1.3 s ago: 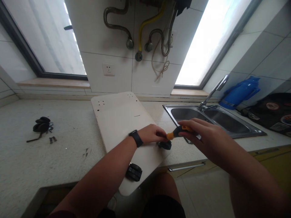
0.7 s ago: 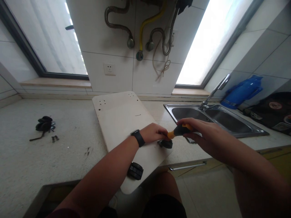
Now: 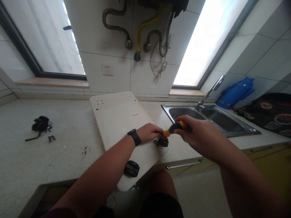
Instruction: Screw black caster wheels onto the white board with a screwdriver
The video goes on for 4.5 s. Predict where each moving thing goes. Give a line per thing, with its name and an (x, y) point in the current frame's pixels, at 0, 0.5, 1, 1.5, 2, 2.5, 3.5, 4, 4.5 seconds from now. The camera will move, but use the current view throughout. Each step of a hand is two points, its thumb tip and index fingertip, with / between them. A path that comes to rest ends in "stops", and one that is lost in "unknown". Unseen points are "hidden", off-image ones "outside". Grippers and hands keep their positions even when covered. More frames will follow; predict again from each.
yellow and black screwdriver: (172, 128) (170, 127) (171, 127) (170, 126) (172, 126) (170, 122) (169, 122) (175, 123) (174, 124)
left hand: (165, 138)/(167, 139) (165, 137)/(166, 138) (164, 137)/(166, 138) (165, 137)/(167, 137) (165, 136)/(167, 136) (165, 132)/(167, 133) (165, 133)/(168, 133) stops
right hand: (176, 128)/(176, 123) (172, 128)/(170, 122) (172, 125)/(174, 119) (172, 126)/(172, 120) (173, 125)/(175, 117) (171, 122)/(170, 110) (169, 121)/(170, 109) (172, 117)/(180, 115) (172, 122)/(181, 116)

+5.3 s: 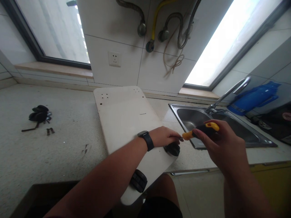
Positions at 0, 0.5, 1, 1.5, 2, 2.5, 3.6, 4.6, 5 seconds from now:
yellow and black screwdriver: (196, 133) (193, 132) (196, 133) (195, 132) (194, 131) (194, 132) (198, 135) (218, 161) (207, 158)
left hand: (180, 140)/(184, 141) (181, 141)/(183, 142) (180, 140)/(184, 143) (179, 140)/(184, 142) (179, 139)/(184, 142) (179, 139)/(184, 142) (179, 141)/(185, 141) (175, 144)/(174, 143) (174, 145)/(171, 143)
right hand: (194, 130)/(203, 124) (201, 134)/(196, 121) (199, 132)/(202, 121) (199, 131)/(199, 122) (202, 135)/(198, 119) (195, 130)/(201, 123) (199, 128)/(202, 126) (231, 161)/(241, 155) (212, 160)/(224, 151)

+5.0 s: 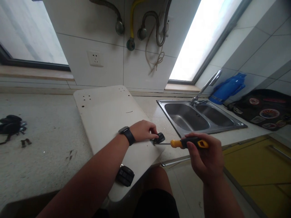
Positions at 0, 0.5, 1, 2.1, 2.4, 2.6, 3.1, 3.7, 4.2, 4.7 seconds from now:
yellow and black screwdriver: (183, 144) (175, 140) (175, 140) (176, 141) (177, 140) (178, 140) (194, 137) (165, 141) (164, 142) (165, 156)
white board: (118, 126) (118, 126) (118, 126) (118, 126) (118, 126) (118, 126) (118, 126) (118, 126) (122, 129) (123, 133)
black caster wheel: (159, 138) (159, 138) (157, 138) (156, 139) (157, 139) (160, 140) (162, 142) (162, 142) (159, 141) (159, 157)
left hand: (158, 137)/(156, 136) (165, 142)/(168, 142) (165, 146)/(167, 145) (164, 143)/(167, 146) (165, 146)/(168, 143) (167, 138)/(169, 132) (154, 111)/(161, 121) (132, 125)/(136, 132) (102, 174)/(92, 155) (93, 183)/(86, 160)
right hand: (187, 145)/(195, 135) (174, 137)/(179, 135) (179, 143)/(176, 135) (175, 143)/(182, 133) (176, 144)/(183, 133) (179, 144)/(185, 131) (186, 136)/(188, 130) (161, 144)/(160, 136) (160, 144)/(160, 137) (160, 161)/(161, 154)

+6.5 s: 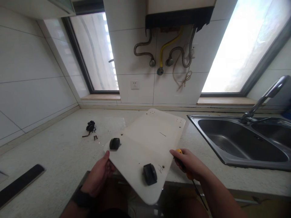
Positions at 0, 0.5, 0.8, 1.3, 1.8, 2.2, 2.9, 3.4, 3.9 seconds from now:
yellow and black screwdriver: hidden (211, 157) (203, 146) (220, 160) (239, 186) (212, 170) (191, 181) (205, 160) (206, 174)
white board: (149, 145) (144, 145) (144, 144) (152, 137) (153, 139) stops
black caster wheel: (150, 174) (124, 177) (123, 175) (113, 146) (113, 133) (113, 133) (121, 116) (121, 115) (130, 111)
left hand: (113, 150)/(113, 163) (114, 177)/(119, 193) unknown

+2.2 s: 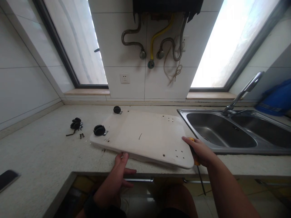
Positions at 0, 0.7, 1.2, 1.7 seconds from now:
yellow and black screwdriver: (196, 159) (177, 172) (191, 151) (191, 164)
black caster wheel: (100, 130) (109, 111) (109, 111) (118, 106)
left hand: (128, 151)/(127, 152) (124, 143)/(122, 138) (130, 154)/(125, 144) (120, 147)/(123, 141)
right hand: (181, 137)/(182, 141) (163, 160)/(168, 171) (179, 132)/(179, 132) (177, 145)/(177, 146)

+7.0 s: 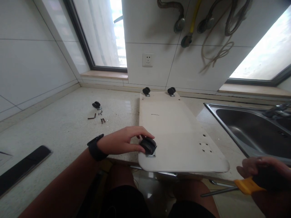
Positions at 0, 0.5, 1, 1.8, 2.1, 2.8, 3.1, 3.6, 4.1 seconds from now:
yellow and black screwdriver: hidden hidden (249, 191) (171, 177) (170, 176) stops
left hand: (147, 152)/(156, 140) (147, 155)/(155, 140) (145, 144)/(156, 135) (149, 149)/(153, 132) (150, 150)/(153, 132) (150, 149)/(152, 132) (149, 150)/(152, 132) (146, 151)/(152, 132) (145, 151)/(152, 133)

